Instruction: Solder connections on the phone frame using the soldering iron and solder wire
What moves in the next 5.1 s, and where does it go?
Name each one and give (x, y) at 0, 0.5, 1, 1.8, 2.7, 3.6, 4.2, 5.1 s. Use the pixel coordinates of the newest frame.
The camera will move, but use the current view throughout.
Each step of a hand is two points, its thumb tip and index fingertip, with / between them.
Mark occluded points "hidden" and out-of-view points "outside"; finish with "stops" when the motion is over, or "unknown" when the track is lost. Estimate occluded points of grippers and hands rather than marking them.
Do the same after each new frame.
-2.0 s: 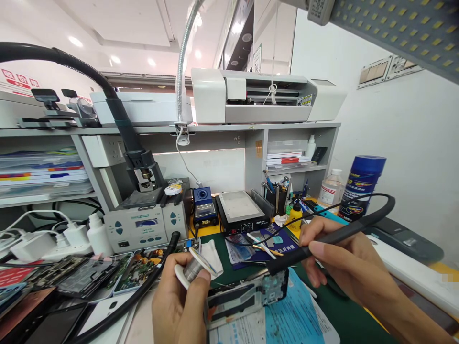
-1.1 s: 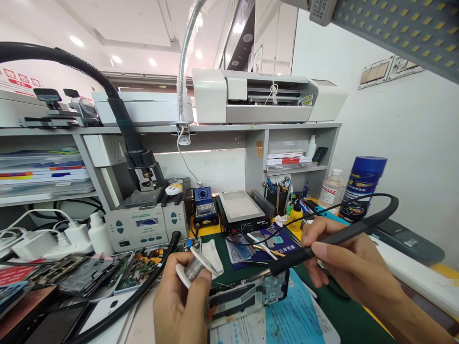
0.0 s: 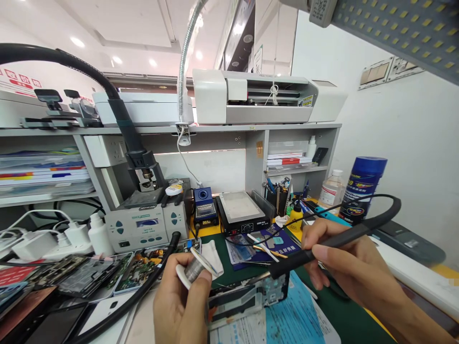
black soldering iron: (318, 250) (317, 251) (311, 244) (311, 243) (311, 243) (310, 244) (310, 243) (314, 247)
black and silver phone frame: (247, 299) (247, 299) (247, 297) (247, 297) (247, 297) (246, 299) (246, 298) (256, 320)
right hand: (311, 243)/(308, 250) (311, 242)/(309, 248) (303, 228)/(313, 246) (298, 227)/(312, 244) (300, 228)/(311, 245) (300, 228)/(310, 245) (299, 229)/(310, 245) (307, 228)/(317, 246)

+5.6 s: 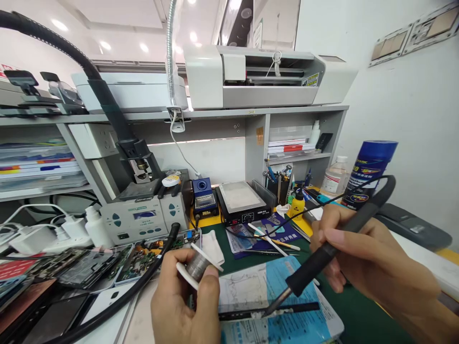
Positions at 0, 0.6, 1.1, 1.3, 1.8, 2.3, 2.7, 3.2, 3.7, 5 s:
black soldering iron: (328, 250) (336, 260) (336, 259) (337, 256) (336, 257) (335, 252) (332, 252) (333, 251) (317, 237) (322, 235)
white spool of solder wire: (199, 267) (200, 265) (200, 265) (200, 263) (203, 257) (204, 257) (204, 257) (204, 257) (204, 249) (207, 249)
black and silver phone frame: (258, 312) (258, 310) (258, 308) (258, 308) (254, 301) (255, 302) (254, 301) (255, 302) (255, 297) (257, 295)
left hand: (209, 261)/(201, 266) (210, 259)/(203, 265) (209, 257)/(202, 264) (209, 256)/(203, 263) (214, 249)/(206, 260) (214, 250)/(207, 260) (214, 250)/(207, 261) (215, 249)/(207, 261) (217, 242)/(207, 252) (220, 243)/(207, 250)
right hand: (322, 229)/(328, 247) (329, 247)/(334, 261) (329, 242)/(334, 257) (329, 240)/(335, 255) (325, 239)/(332, 255) (324, 237)/(330, 250) (325, 239)/(331, 253) (322, 235)/(328, 250) (315, 221)/(317, 234) (318, 221)/(318, 234)

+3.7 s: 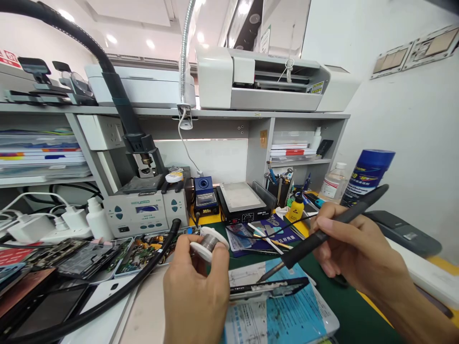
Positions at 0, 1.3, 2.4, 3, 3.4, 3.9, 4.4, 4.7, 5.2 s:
black soldering iron: (319, 236) (325, 234) (328, 240) (328, 240) (328, 240) (330, 242) stops
right hand: (318, 221)/(319, 233) (321, 220)/(320, 233) (324, 225)/(327, 242) (323, 226)/(327, 241) (324, 226)/(327, 242) (325, 227)/(327, 241) (328, 227)/(334, 245) stops

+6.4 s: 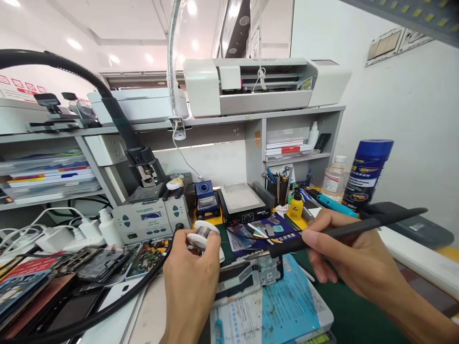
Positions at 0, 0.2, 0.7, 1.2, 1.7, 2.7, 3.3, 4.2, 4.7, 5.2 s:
black soldering iron: (323, 237) (319, 238) (317, 237) (314, 238) (313, 239) (312, 239) (312, 238) (315, 217) (306, 241) (302, 244)
white spool of solder wire: (202, 235) (202, 235) (202, 237) (202, 237) (202, 237) (202, 237) (203, 237) (204, 239) (203, 244) (204, 250)
left hand: (212, 230)/(204, 240) (213, 230)/(204, 241) (213, 232)/(202, 243) (213, 232)/(203, 242) (213, 233)/(202, 242) (213, 232)/(203, 242) (212, 232)/(202, 243) (215, 233)/(205, 243) (215, 236)/(207, 244) (212, 244)/(207, 247)
right hand: (301, 240)/(313, 243) (301, 239)/(311, 244) (298, 235)/(305, 246) (297, 238)/(304, 248) (296, 238)/(303, 248) (296, 233)/(304, 248) (296, 231)/(304, 246) (302, 211)/(298, 215) (274, 237)/(268, 231) (272, 239)/(264, 236)

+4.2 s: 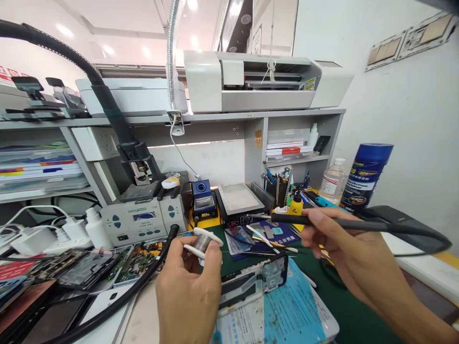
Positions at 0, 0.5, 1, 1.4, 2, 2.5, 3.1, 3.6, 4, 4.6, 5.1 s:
black soldering iron: (323, 222) (313, 246) (308, 250) (308, 248) (306, 244) (324, 222) (321, 234) stops
white spool of solder wire: (202, 244) (202, 249) (203, 256) (203, 264) stops
left hand: (215, 236)/(203, 248) (216, 240)/(206, 249) (212, 250)/(206, 252) (213, 260)/(209, 258) (212, 260)/(207, 258) (212, 259)/(206, 259) (210, 259)/(206, 258) (212, 257)/(209, 258) stops
right hand: (309, 215)/(304, 219) (279, 242)/(271, 235) (276, 244)/(267, 240) (275, 242)/(266, 238) (276, 238)/(269, 235) (333, 202)/(319, 215) (319, 220)/(314, 234) (316, 221)/(312, 235) stops

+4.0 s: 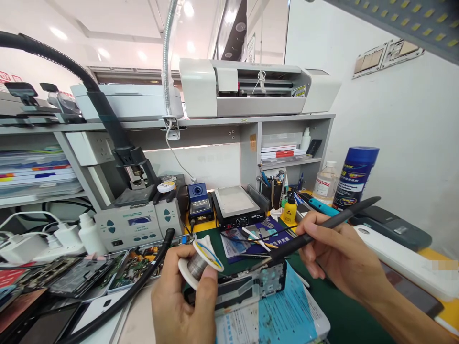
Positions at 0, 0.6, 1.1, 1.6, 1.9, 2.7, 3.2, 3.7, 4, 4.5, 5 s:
black soldering iron: (310, 235) (310, 235) (310, 235) (310, 235) (310, 235) (311, 235) (316, 240) (316, 242) (320, 244) (328, 249) (332, 250)
right hand: (305, 221)/(302, 236) (304, 222)/(302, 236) (304, 221)/(302, 236) (304, 222)/(302, 236) (304, 221)/(301, 236) (308, 223)/(305, 232) (309, 235)/(305, 239) (307, 237)/(304, 242) (308, 239)/(304, 243) (315, 247)/(309, 251) (317, 248)/(312, 249)

